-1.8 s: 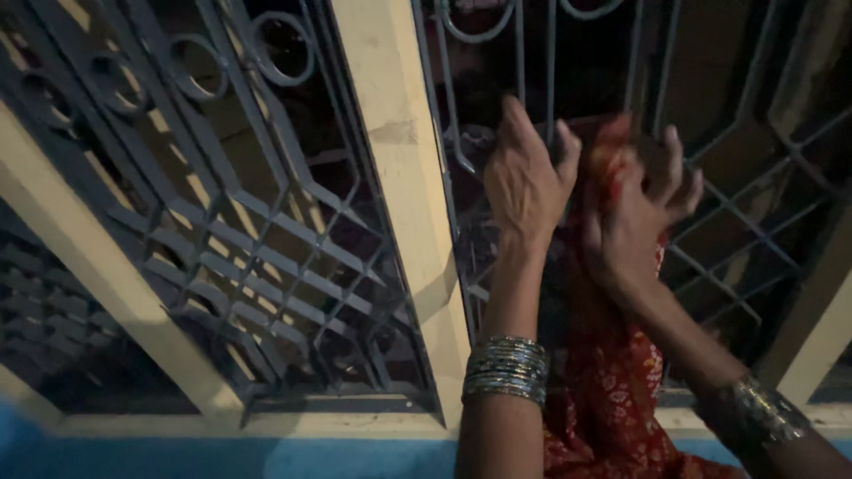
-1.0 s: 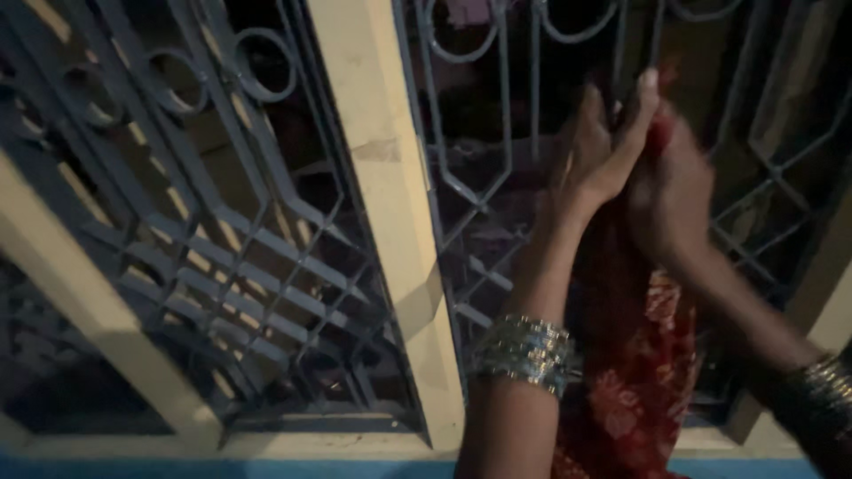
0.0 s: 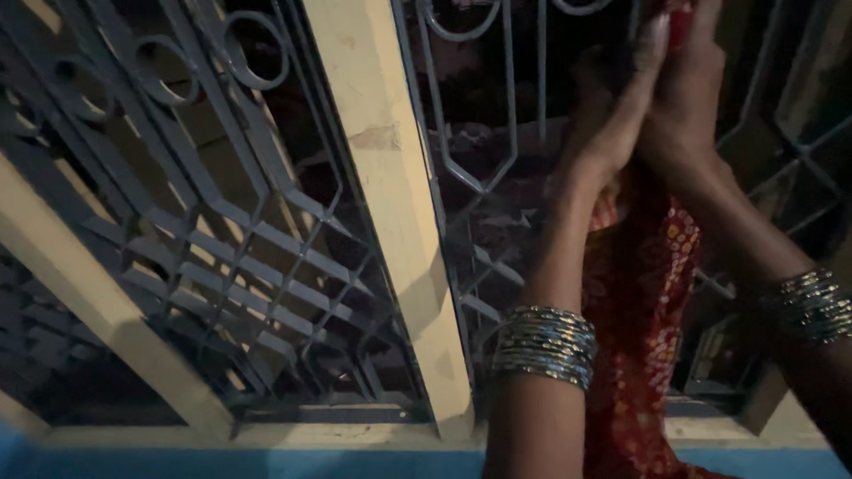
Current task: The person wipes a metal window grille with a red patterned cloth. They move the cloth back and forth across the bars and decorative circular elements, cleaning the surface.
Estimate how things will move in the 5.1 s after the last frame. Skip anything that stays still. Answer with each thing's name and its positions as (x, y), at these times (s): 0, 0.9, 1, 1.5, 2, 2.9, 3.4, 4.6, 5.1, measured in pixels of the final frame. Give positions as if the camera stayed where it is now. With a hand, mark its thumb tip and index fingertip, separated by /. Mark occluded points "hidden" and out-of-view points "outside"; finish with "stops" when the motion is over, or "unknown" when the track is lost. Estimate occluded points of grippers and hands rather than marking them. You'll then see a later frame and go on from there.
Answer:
red patterned cloth: (639, 286) (693, 299) (684, 295) (661, 308) (686, 330) (695, 310) (691, 280) (664, 301) (661, 310)
left hand: (643, 60)/(599, 38) (656, 80)/(630, 80) (655, 78)/(639, 79) (626, 95)/(591, 95) (666, 82)/(638, 70) (738, 75)/(686, 50) (727, 66)/(726, 34) (710, 62)/(666, 71) (701, 73)/(661, 80)
right hand: (633, 50)/outside (757, 113)/(833, 28) (751, 70)/outside (687, 123)/(738, 67) (710, 117)/(770, 55) (724, 102)/(762, 57) (738, 37)/(724, 24) (720, 195)/(709, 151) (695, 163)/(707, 133)

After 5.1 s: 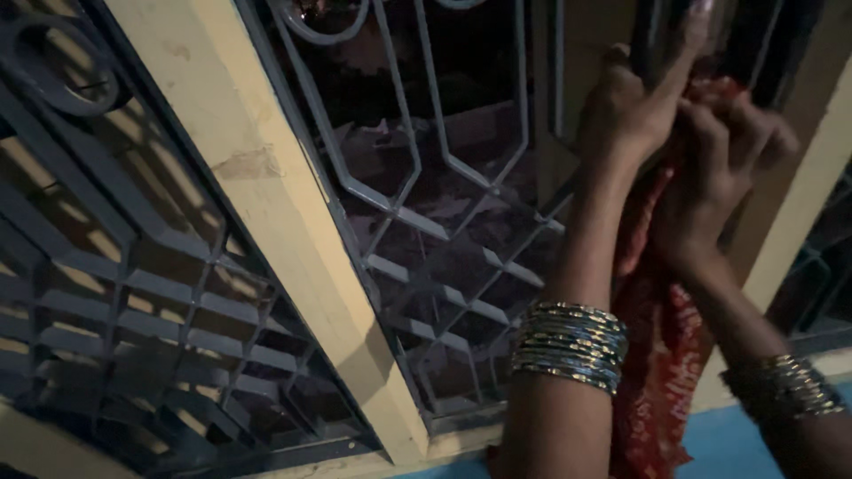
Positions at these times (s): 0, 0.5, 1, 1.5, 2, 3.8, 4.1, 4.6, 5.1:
red patterned cloth: (659, 306) (686, 278) (681, 291) (677, 305) (707, 340) (673, 317) (684, 338) (680, 370) (627, 376)
left hand: (687, 45)/(627, 56) (699, 20)/(615, 42) (703, 19)/(616, 40) (693, 41)/(614, 55) (713, 44)/(653, 93) (654, 60)/(691, 14) (737, 42)/(685, 44) (737, 82)/(651, 61) (634, 190)/(633, 126)
right hand: (675, 144)/(687, 111) (721, 112)/(762, 78) (700, 128)/(793, 75) (715, 104)/(763, 76) (720, 226)/(770, 156) (621, 166)/(623, 149) (632, 177)/(636, 142) (709, 249)/(678, 211) (561, 253)/(566, 194)

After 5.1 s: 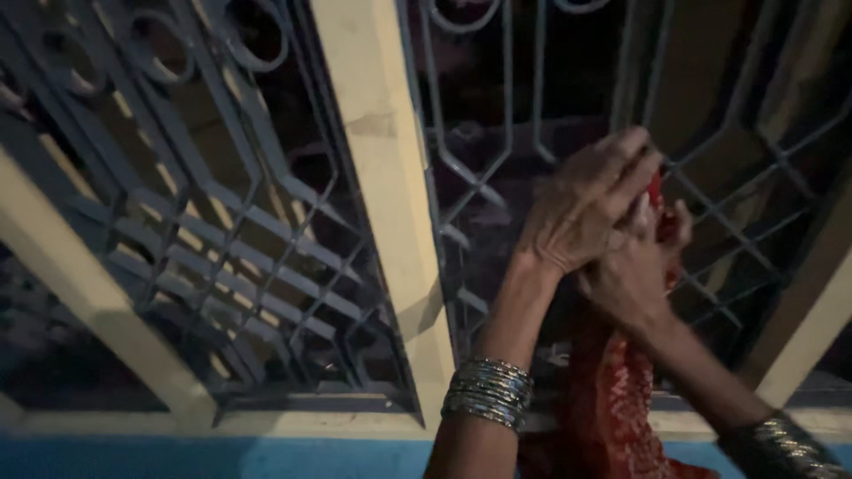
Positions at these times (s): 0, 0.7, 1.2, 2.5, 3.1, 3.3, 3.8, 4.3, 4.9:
red patterned cloth: (619, 366) (628, 362) (664, 339) (567, 339) (577, 352) (583, 368) (573, 369) (571, 393) (565, 384)
left hand: (649, 202)/(654, 146) (665, 216)/(652, 157) (694, 249)/(668, 164) (591, 184)/(559, 178) (574, 189)/(557, 186) (560, 188)/(550, 173) (572, 191)/(559, 175) (562, 283)/(564, 244) (578, 250)/(563, 254)
right hand: (578, 254)/(590, 201) (598, 224)/(629, 171) (691, 190)/(690, 164) (590, 216)/(597, 171) (583, 205)/(593, 166) (580, 205)/(590, 166) (573, 213)/(588, 171) (580, 218)/(579, 179) (588, 204)/(584, 181)

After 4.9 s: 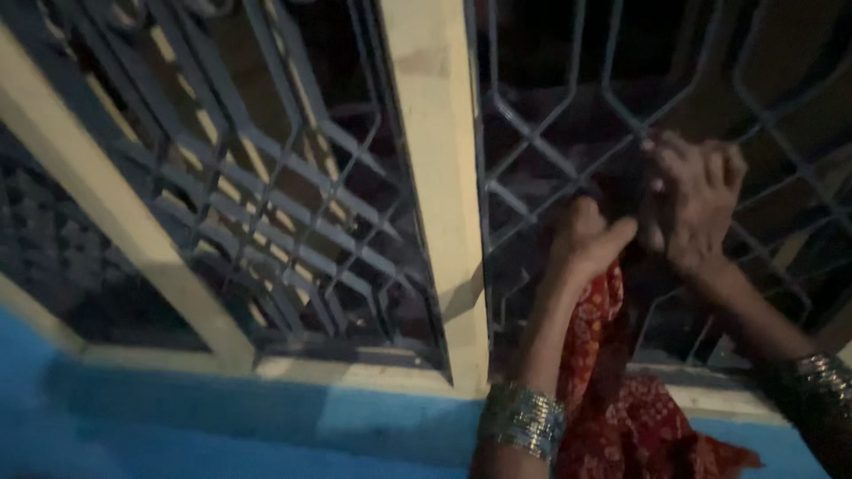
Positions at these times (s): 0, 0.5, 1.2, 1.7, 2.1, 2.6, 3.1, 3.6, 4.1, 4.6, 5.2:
red patterned cloth: (606, 359) (619, 378) (598, 403) (624, 347) (615, 350) (622, 338) (626, 333) (620, 326) (598, 347) (603, 347) (604, 334)
left hand: (636, 220)/(615, 224) (617, 220)/(601, 207) (592, 280)/(590, 253) (586, 244)/(582, 225) (568, 212)/(557, 173) (579, 215)/(574, 176) (565, 226)/(560, 181) (565, 233)/(548, 170) (607, 204)/(591, 161) (635, 222)/(622, 163) (660, 273)/(671, 221)
right hand: (657, 169)/(657, 142) (639, 185)/(650, 136) (574, 331)/(598, 267) (647, 250)/(677, 191) (584, 225)/(616, 171) (627, 201)/(634, 167) (636, 226)/(641, 202) (617, 238)/(628, 177) (574, 210)/(583, 183) (582, 213)/(590, 183) (624, 216)/(634, 180)

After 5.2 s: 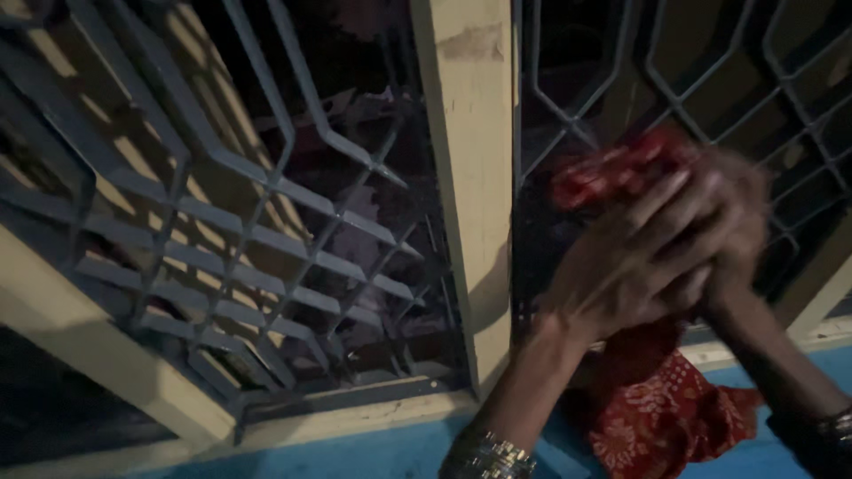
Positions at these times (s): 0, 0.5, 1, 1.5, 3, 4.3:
red patterned cloth: (650, 343) (662, 327) (667, 345) (670, 342) (725, 347) (728, 374)
left hand: (699, 267)/(707, 211) (712, 178)/(676, 140) (701, 236)/(694, 173) (744, 252)/(715, 172) (836, 241)/(835, 180) (827, 313)/(840, 243)
right hand: (647, 210)/(653, 170) (652, 197)/(674, 151) (645, 236)/(656, 189) (659, 237)/(675, 193) (747, 228)/(775, 176) (752, 258)/(764, 232)

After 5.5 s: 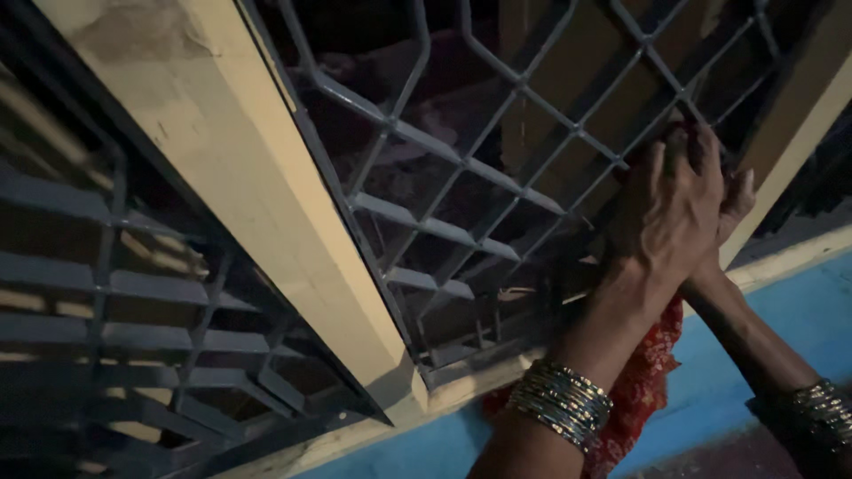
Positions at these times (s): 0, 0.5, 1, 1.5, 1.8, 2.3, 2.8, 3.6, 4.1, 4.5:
red patterned cloth: (646, 359) (661, 336) (647, 337) (629, 335) (659, 345) (671, 381) (646, 377) (626, 382) (644, 386) (659, 387)
left hand: (725, 177)/(701, 123) (725, 144)/(679, 157) (678, 122)/(657, 115) (671, 120)/(650, 139) (701, 129)/(663, 132) (701, 249)/(679, 205) (684, 237)/(667, 200) (665, 210)/(651, 227) (679, 216)/(658, 221) (666, 217)/(654, 222)
right hand: (692, 183)/(690, 149) (713, 220)/(716, 171) (660, 193)/(693, 172) (680, 159)/(670, 161) (690, 246)/(684, 214) (716, 252)/(698, 219) (663, 222)/(675, 186) (631, 250)/(628, 224) (668, 327)/(659, 283) (642, 261)/(667, 224)

